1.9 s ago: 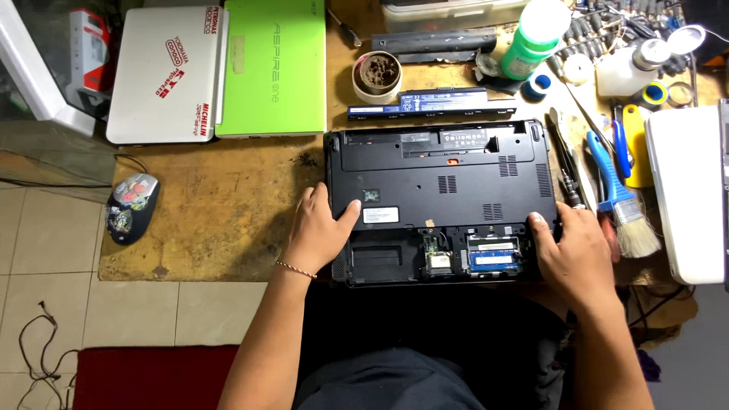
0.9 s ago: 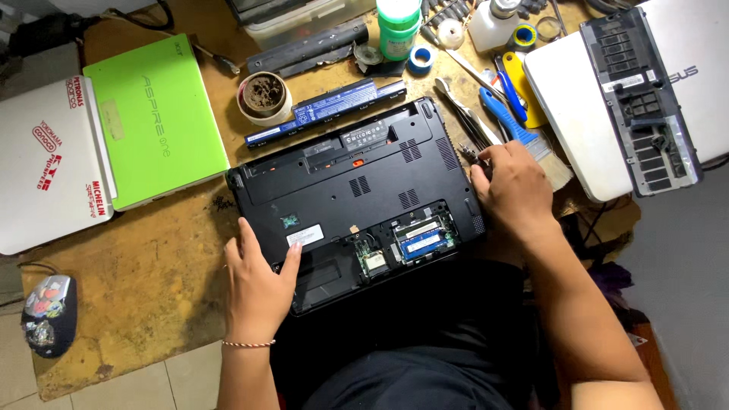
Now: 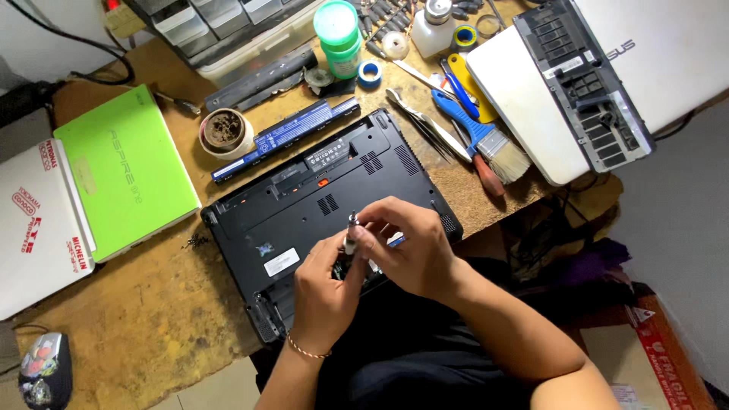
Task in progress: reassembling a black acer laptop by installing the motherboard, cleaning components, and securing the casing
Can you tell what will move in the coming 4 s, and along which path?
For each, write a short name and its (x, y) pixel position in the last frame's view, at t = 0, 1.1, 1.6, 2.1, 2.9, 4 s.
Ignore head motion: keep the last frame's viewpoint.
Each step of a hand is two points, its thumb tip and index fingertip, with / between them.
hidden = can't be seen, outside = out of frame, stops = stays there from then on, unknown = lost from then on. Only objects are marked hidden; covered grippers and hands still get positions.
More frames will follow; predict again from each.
red-handled screwdriver: (487, 175) (487, 175) (487, 175) (482, 180) (434, 200) (425, 228)
camouflage-patterned pen-shaped tool: (350, 239) (432, 101) (428, 120) stops
left hand: (365, 252)/(358, 228) (442, 173)/(424, 148) (473, 197)/(465, 169) (449, 206)/(450, 185) (430, 215)/(445, 187) (407, 245)/(413, 216)
right hand: (358, 227)/(359, 222) (439, 125)/(445, 125) (492, 153)/(491, 157) (479, 206)/(483, 200) (461, 224)/(469, 219) (422, 222)/(433, 195)

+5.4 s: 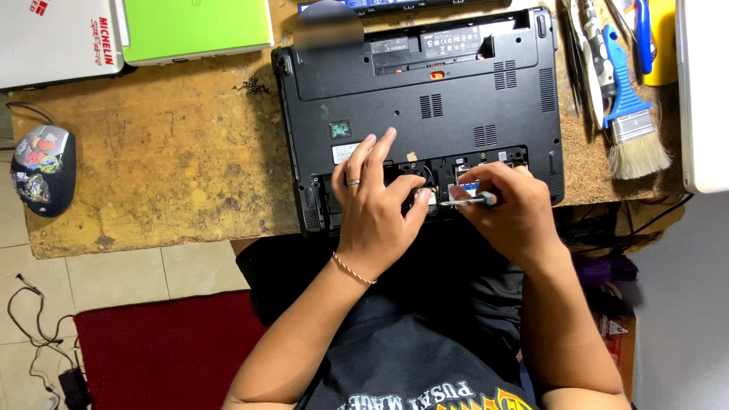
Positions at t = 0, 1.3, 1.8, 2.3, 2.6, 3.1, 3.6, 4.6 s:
red-handled screwdriver: (481, 199) (452, 181) (449, 168) (448, 166) (446, 162) (444, 170) (453, 171) outside
left hand: (424, 191)/(416, 185) (423, 184)/(415, 184) (423, 186)/(415, 185) (421, 186)/(413, 186) (418, 188)/(413, 182) (413, 195)/(418, 186) (422, 192)/(427, 183) (556, 223)/(570, 196)
right hand: (456, 191)/(463, 180) (442, 193)/(455, 180) (441, 195)/(459, 177) (442, 195)/(458, 180) (440, 195)/(455, 180) (439, 193)/(458, 177) (447, 191)/(461, 177) outside

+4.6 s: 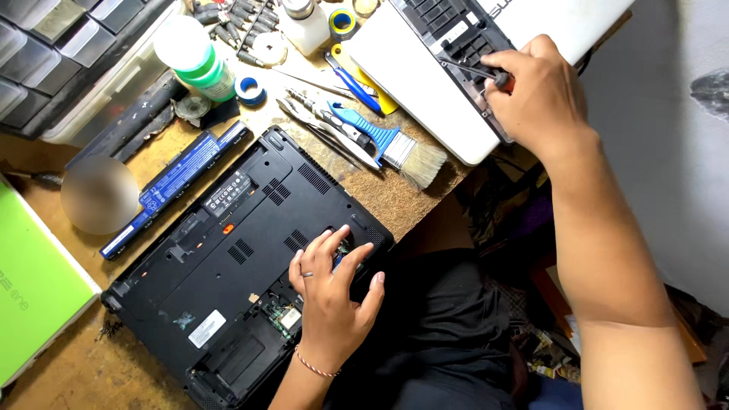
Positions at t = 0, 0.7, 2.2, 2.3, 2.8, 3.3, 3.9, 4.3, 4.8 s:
red-handled screwdriver: (492, 76) (290, 387) (279, 317) (279, 318) (278, 319) (330, 282) (507, 101) (527, 104) (387, 293)
black laptop access cover: (461, 46) hidden hidden hidden hidden hidden (462, 52) (480, 56) (282, 314)
small black plastic bracket: hidden (266, 363) (260, 324) (259, 324) (258, 325) (265, 333) (264, 330) hidden hidden
left hand: (379, 276)/(371, 251) (272, 369)/(266, 352) (255, 342)/(247, 320) (255, 343)/(246, 319) (255, 342)/(244, 321) (263, 337)/(260, 325) (252, 331)/(246, 319) (277, 323)/(277, 312) (229, 366)/(179, 299)
right hand: (493, 87)/(488, 58) (277, 357)/(247, 358) (279, 311)/(272, 310) (279, 311)/(272, 311) (279, 314)/(276, 312) (302, 287)/(282, 274) (469, 119)/(507, 120) (486, 126)/(529, 124) (415, 339)/(360, 322)

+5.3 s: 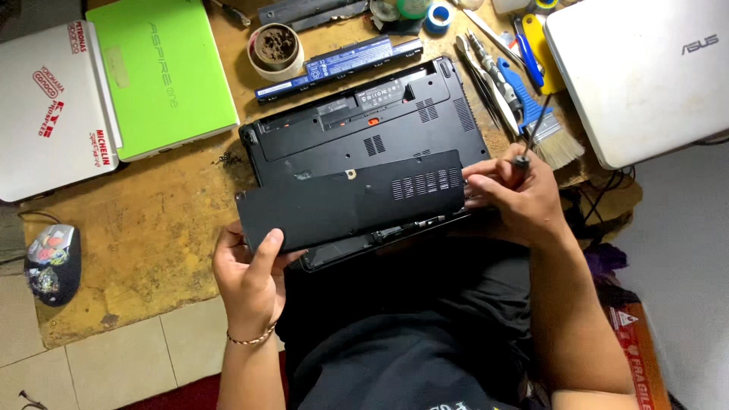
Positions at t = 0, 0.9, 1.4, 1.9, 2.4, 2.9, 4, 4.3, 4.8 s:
red-handled screwdriver: (523, 157) (494, 184) (506, 182) (510, 170) (508, 177) (505, 169) (499, 159) (503, 162) (507, 160)
black laptop access cover: (353, 203) (378, 216) (376, 215) (377, 213) (381, 214) (380, 214) (381, 214) (386, 213) (389, 214)
left hand: (270, 234)/(257, 221) (313, 249)/(299, 207) (304, 241)/(289, 215) (313, 265)/(285, 215) (321, 260)/(290, 227) (321, 270)/(290, 215) (328, 268)/(297, 218) stops
right hand: (476, 176)/(504, 179) (458, 195)/(471, 183) (467, 199)/(506, 197) (468, 205)/(506, 194) (469, 202)/(505, 192) (466, 202)/(495, 176) (459, 185)/(498, 176) (461, 184)/(501, 177) (466, 185)/(504, 177)

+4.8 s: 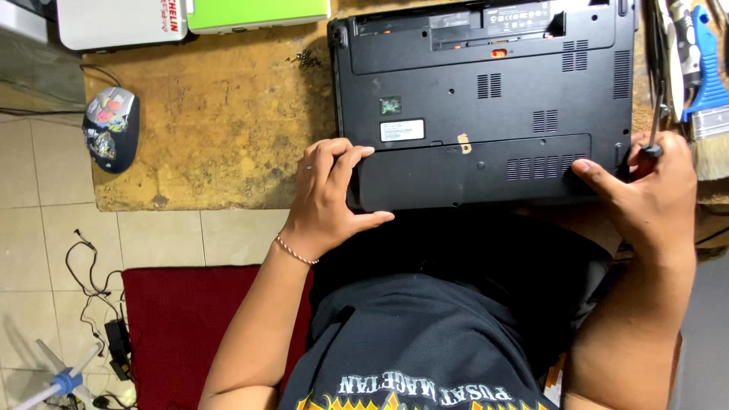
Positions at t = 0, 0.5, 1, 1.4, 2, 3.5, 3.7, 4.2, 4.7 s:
red-handled screwdriver: (652, 148) (650, 149) (647, 152) (647, 149) (470, 205) (585, 159) (489, 117) (468, 86) (451, 118)
small black screw: hidden hidden hidden hidden hidden hidden hidden (286, 59) (347, 121)
left hand: (392, 219)/(368, 152) (374, 219)/(364, 146) (375, 220)/(364, 151) (377, 215)/(375, 163) (388, 220)/(389, 174) (293, 91)/(286, 67) (289, 75)/(279, 50) (280, 58)/(280, 55) (340, 122)/(340, 123)
right hand: (579, 164)/(636, 168) (580, 164)/(633, 169) (577, 171)/(633, 164) (572, 166)/(634, 169) (455, 215)/(492, 207) (556, 170)/(567, 152) (495, 139)/(495, 121) (473, 105)/(482, 81) (472, 126)/(501, 112)

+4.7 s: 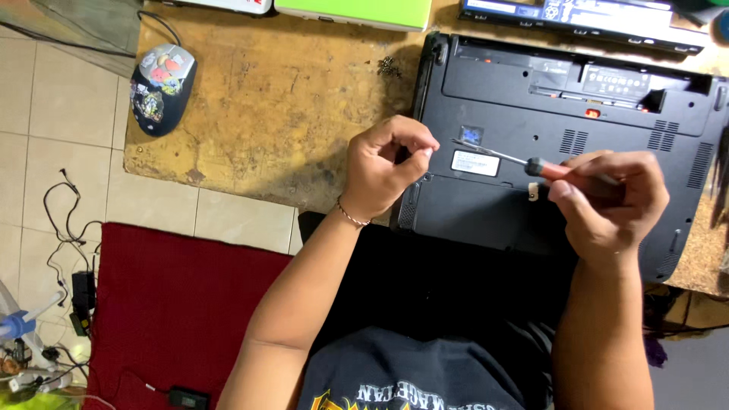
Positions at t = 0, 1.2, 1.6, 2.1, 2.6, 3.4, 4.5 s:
red-handled screwdriver: (533, 166) (522, 176) (528, 185) (443, 243) (412, 244) hidden hidden
small black screw: (435, 148) (446, 162) (437, 170) (388, 241) (382, 244) hidden hidden
left hand: (426, 147)/(429, 148) (435, 165)/(440, 164) (405, 177)/(406, 159) (373, 229)/(387, 229) (372, 235)/(386, 229) (415, 256)/(394, 193) (425, 268)/(402, 190)
right hand: (554, 181)/(589, 175) (542, 187)/(574, 180) (553, 195)/(575, 189) (450, 247)/(465, 237) (407, 268)/(432, 234) (378, 264)/(409, 223) (376, 258)/(434, 238)

